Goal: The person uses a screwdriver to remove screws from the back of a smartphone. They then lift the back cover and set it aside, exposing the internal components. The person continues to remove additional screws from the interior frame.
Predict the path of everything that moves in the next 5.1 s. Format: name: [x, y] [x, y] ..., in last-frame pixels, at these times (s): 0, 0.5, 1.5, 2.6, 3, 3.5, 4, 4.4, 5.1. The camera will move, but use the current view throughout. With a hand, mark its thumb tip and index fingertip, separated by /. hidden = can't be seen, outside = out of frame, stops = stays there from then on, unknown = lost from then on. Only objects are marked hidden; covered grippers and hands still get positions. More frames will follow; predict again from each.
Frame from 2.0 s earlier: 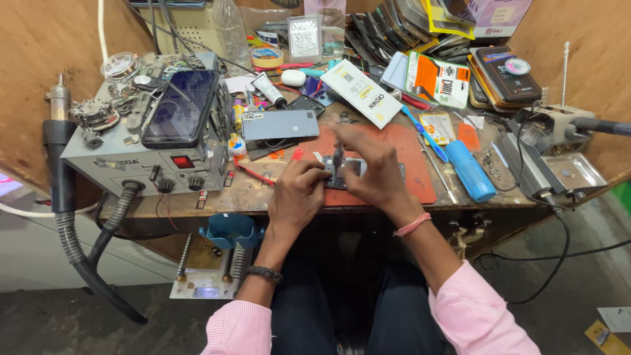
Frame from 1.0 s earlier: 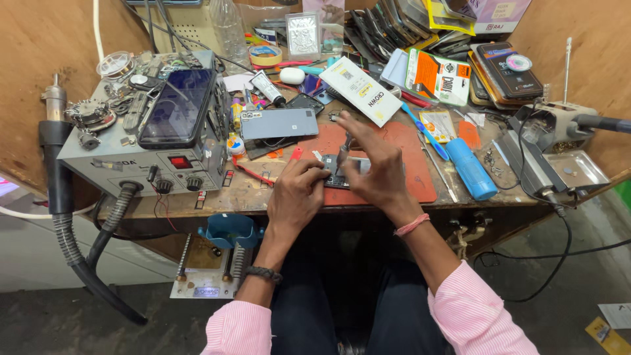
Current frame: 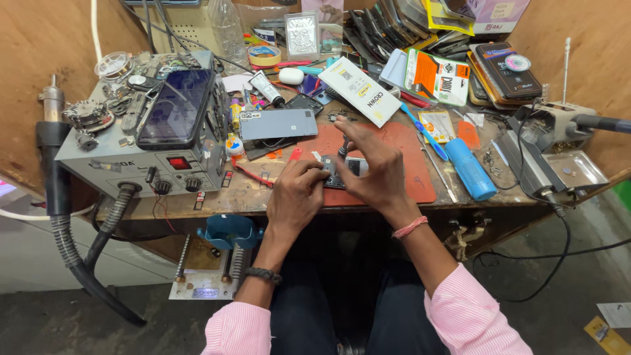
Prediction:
small silver precision screwdriver: [343, 152] [339, 155] [441, 142] [428, 149] [426, 146] [410, 153] [404, 152] [411, 147] [404, 152]
left hand: [321, 178]/[327, 172] [321, 178]/[326, 174] [340, 147]/[336, 141] [389, 196]/[381, 172] [385, 194]/[382, 173] [385, 195]/[383, 179] stops
right hand: [340, 159]/[339, 121] [334, 163]/[332, 125] [426, 146]/[467, 112] [411, 154]/[444, 119] [411, 154]/[442, 119] [391, 159]/[409, 125] [406, 149]/[405, 118] [401, 154]/[415, 118] [412, 159]/[406, 118]

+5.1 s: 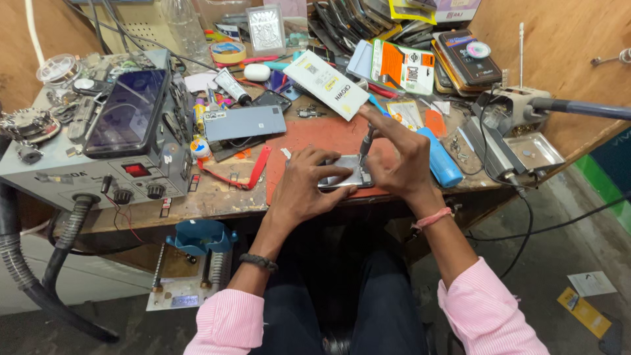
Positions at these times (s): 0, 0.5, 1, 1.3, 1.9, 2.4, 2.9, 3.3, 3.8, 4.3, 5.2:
small silver precision screwdriver: [366, 144] [370, 141] [372, 140] [371, 138] [386, 130] [389, 126] [398, 128] [384, 130] [378, 131] [361, 135] [365, 132]
left hand: [351, 188]/[349, 172] [351, 189]/[348, 172] [351, 188]/[348, 170] [351, 189]/[348, 171] [351, 185]/[343, 165] [320, 142]/[313, 141] [312, 147]/[319, 137] [349, 176]/[354, 166] stops
right hand: [375, 150]/[363, 109] [379, 151]/[371, 108] [380, 150]/[374, 108] [370, 147]/[372, 112] [372, 140]/[398, 99] [380, 130]/[413, 92] [385, 133]/[417, 95] [368, 138]/[395, 100] [361, 140]/[383, 103] [359, 142]/[353, 109] [382, 128]/[365, 93]

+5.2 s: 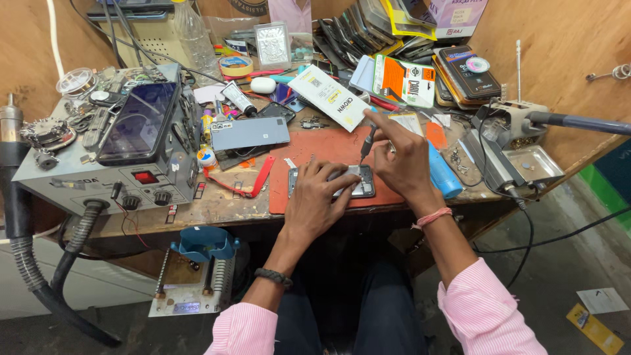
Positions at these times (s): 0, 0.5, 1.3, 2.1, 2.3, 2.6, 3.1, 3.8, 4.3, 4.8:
small silver precision screwdriver: [368, 144] [367, 145] [368, 144] [372, 141] [397, 151] [405, 160] [396, 165] [370, 172] [365, 171] [370, 169]
left hand: [354, 187]/[356, 179] [354, 188]/[356, 180] [351, 188]/[355, 179] [338, 171]/[334, 168] [311, 153]/[302, 152] [297, 142]/[291, 139] [360, 200]/[356, 184] stops
right hand: [384, 140]/[368, 106] [381, 140]/[365, 109] [375, 148]/[367, 107] [359, 150]/[385, 108] [386, 153]/[421, 118] [393, 167]/[424, 128] [378, 171]/[410, 136] [359, 178]/[369, 147] [376, 173]/[358, 138] [381, 172]/[365, 134]

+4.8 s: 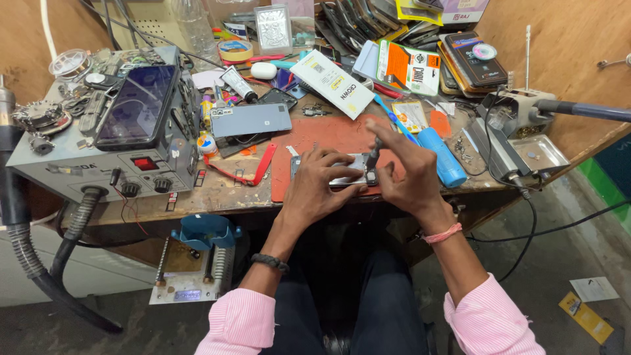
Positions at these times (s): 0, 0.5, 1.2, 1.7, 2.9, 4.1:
small silver precision screwdriver: [374, 158] [380, 152] [377, 155] [383, 150] [382, 157] [409, 137]
left hand: [362, 189]/[359, 174] [363, 189]/[359, 175] [363, 189]/[360, 174] [364, 190]/[360, 175] [363, 189]/[361, 175] [335, 156]/[331, 153]
right hand: [385, 160]/[370, 121] [373, 161]/[379, 122] [386, 160]/[377, 119] [377, 158]/[385, 120] [396, 161]/[383, 117] [393, 143]/[424, 105]

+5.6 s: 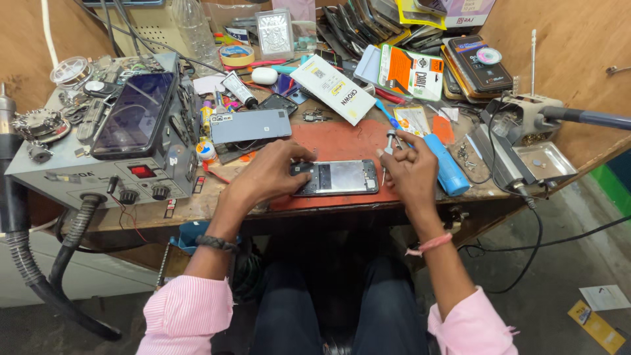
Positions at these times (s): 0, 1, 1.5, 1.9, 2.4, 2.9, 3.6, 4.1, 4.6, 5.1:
small silver precision screwdriver: [388, 150] [388, 149] [375, 145] [375, 145] [374, 151] [382, 149] [376, 148] [406, 139] [396, 148] [403, 152]
left hand: [306, 176]/[310, 157] [341, 199]/[342, 158] [255, 121]/[250, 103] [283, 188]/[281, 177] [291, 193]/[285, 176] [295, 197]/[284, 178] [296, 199]/[286, 180] [359, 195]/[355, 165] [325, 197]/[300, 141] [336, 198]/[320, 145]
right hand: [380, 152]/[395, 133] [381, 149]/[393, 137] [396, 141]/[395, 134] [345, 204]/[351, 153] [380, 155]/[394, 144] [384, 151]/[389, 142] [377, 157]/[387, 156] [399, 149]/[439, 116] [387, 153]/[414, 124] [394, 158]/[423, 125]

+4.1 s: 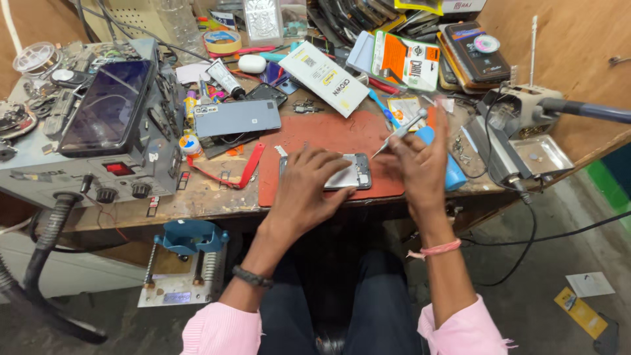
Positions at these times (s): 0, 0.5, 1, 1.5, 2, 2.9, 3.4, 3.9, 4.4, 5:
small silver precision screwdriver: [401, 132] [390, 142] [398, 146] [397, 159] [399, 160] [373, 173] [377, 169] [381, 168] [381, 167] [403, 147]
left hand: [351, 191]/[347, 160] [316, 193]/[289, 134] [327, 194]/[310, 138] [327, 194]/[321, 166] [327, 195]/[320, 167] [327, 196]/[319, 168] [327, 196]/[320, 168] [327, 196]/[319, 168] [327, 197]/[321, 169] [342, 194]/[338, 170]
right hand: [394, 143]/[436, 107] [381, 147]/[410, 116] [388, 152]/[419, 117] [382, 165]/[410, 129] [383, 166]/[413, 131] [391, 172]/[374, 141] [394, 169]/[380, 134] [400, 175]/[389, 133] [396, 172]/[389, 134] [388, 156]/[428, 112]

